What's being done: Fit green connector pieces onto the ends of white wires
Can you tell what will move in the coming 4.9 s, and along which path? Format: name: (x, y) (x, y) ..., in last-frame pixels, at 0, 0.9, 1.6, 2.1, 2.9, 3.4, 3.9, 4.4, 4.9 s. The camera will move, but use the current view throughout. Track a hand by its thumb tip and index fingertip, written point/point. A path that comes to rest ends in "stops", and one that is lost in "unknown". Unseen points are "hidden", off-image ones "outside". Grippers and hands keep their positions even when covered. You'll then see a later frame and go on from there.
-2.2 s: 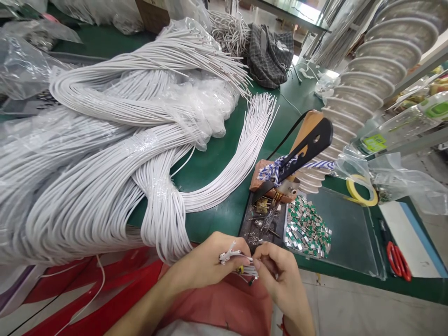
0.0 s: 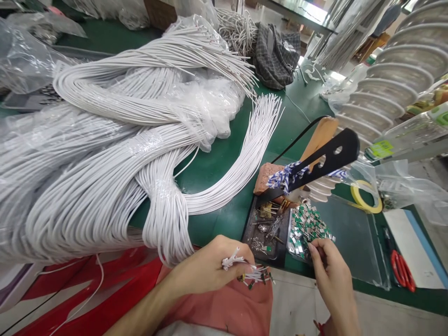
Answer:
small green connector piece: (309, 244) (315, 245) (256, 259) (261, 258) (255, 258) (256, 260) (257, 264) (259, 259) (258, 258)
left hand: (250, 268)/(252, 273) (253, 270)/(253, 276) (250, 259)/(248, 269) (252, 261)/(253, 269) (251, 259)/(250, 268) (253, 260)/(249, 268) (253, 266)/(254, 272) (253, 257)/(251, 269) (251, 253)/(249, 266)
right hand: (311, 245)/(311, 253) (320, 246)/(321, 248) (260, 265)/(257, 267) (267, 263)/(265, 268) (257, 262)/(255, 261) (259, 266)/(254, 269) (261, 267)/(255, 275) (262, 264)/(259, 264) (260, 262)/(258, 262)

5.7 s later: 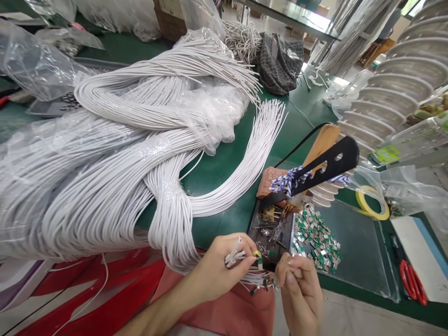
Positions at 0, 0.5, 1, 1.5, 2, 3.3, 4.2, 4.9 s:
left hand: (252, 258)/(248, 270) (251, 257)/(247, 269) (250, 252)/(246, 268) (248, 250)/(245, 265) (250, 251)/(244, 267) (256, 260)/(252, 271) stops
right hand: (292, 272)/(289, 268) (347, 261)/(345, 257) outside outside (396, 248)/(377, 238) (260, 265)/(254, 268) (265, 269)/(261, 278) (262, 270)/(262, 271)

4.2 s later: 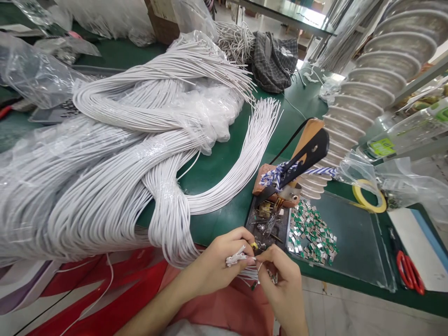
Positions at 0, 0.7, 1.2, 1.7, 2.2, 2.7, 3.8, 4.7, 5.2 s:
bunch of white wires: (239, 259) (236, 256) (234, 255) (236, 253) (241, 246) (244, 242) (238, 244) (243, 248) (239, 245)
small green connector piece: (255, 256) (257, 258) (255, 261) (255, 256) (257, 252) (261, 249) (258, 245) stops
left hand: (251, 258)/(252, 266) (251, 255)/(251, 267) (250, 254)/(245, 267) (250, 249)/(246, 263) (252, 243)/(248, 258) (255, 240)/(251, 254) (250, 244)/(251, 256) (254, 244)/(253, 258) (251, 250)/(249, 259)
right hand: (262, 262)/(257, 271) (259, 264)/(259, 265) (263, 264)/(263, 257) (269, 257)/(265, 264) (266, 251)/(265, 261) (268, 248)/(267, 257) (262, 248)/(259, 249) (260, 252)/(260, 244) (260, 250)/(264, 246)

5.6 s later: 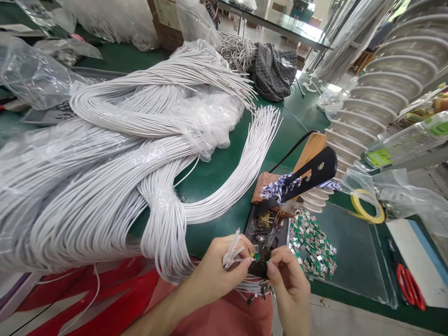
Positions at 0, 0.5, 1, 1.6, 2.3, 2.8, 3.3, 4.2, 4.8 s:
bunch of white wires: (234, 255) (239, 256) (240, 253) (224, 256) (229, 289) (219, 285) (227, 283) (237, 280) (238, 269)
small green connector piece: (256, 254) (259, 252) (262, 252) (250, 254) (250, 283) (228, 333) hidden hidden hidden
left hand: (249, 258)/(244, 272) (253, 256)/(247, 270) (254, 253)/(250, 268) (242, 257)/(238, 271) (241, 277)/(242, 296) (236, 278)/(241, 311) (245, 282)/(244, 302) (253, 276)/(245, 291) (253, 270)/(247, 281)
right hand: (272, 262)/(270, 268) (272, 266)/(270, 275) (268, 263)/(266, 273) (271, 269)/(269, 283) (262, 291)/(261, 304) (261, 318)/(258, 325) (241, 306)/(239, 316) (260, 280)/(257, 288) (261, 278)/(257, 286)

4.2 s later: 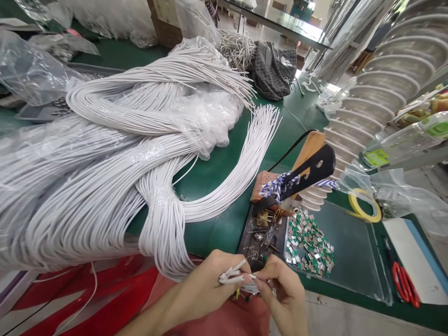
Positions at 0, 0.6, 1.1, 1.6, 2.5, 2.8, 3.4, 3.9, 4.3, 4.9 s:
bunch of white wires: (235, 277) (235, 267) stops
left hand: (251, 274)/(243, 288) (251, 267)/(245, 279) (250, 265)/(250, 273) (251, 266)/(249, 274) (249, 268)/(248, 277) (251, 268)/(248, 276) (250, 270)/(249, 277) (250, 269)/(249, 276) (251, 267)/(246, 277) (251, 268)/(246, 278)

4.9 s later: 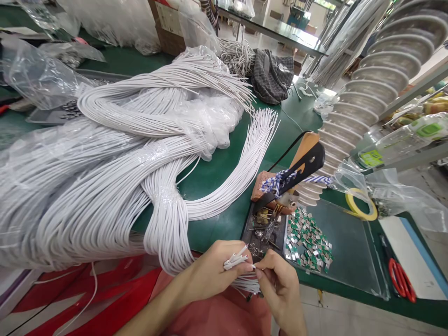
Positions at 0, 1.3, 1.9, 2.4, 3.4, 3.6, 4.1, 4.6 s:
small green connector piece: hidden hidden hidden hidden hidden hidden (306, 241) (315, 242)
left hand: (252, 263)/(247, 273) (250, 269)/(249, 277) (251, 274)/(250, 277) stops
right hand: (259, 269)/(255, 278) (257, 269)/(256, 282) (257, 269)/(258, 282) (258, 268)/(258, 282) (303, 241)/(306, 242) (303, 242)/(306, 245) (306, 246)/(309, 247) (316, 254)/(315, 246)

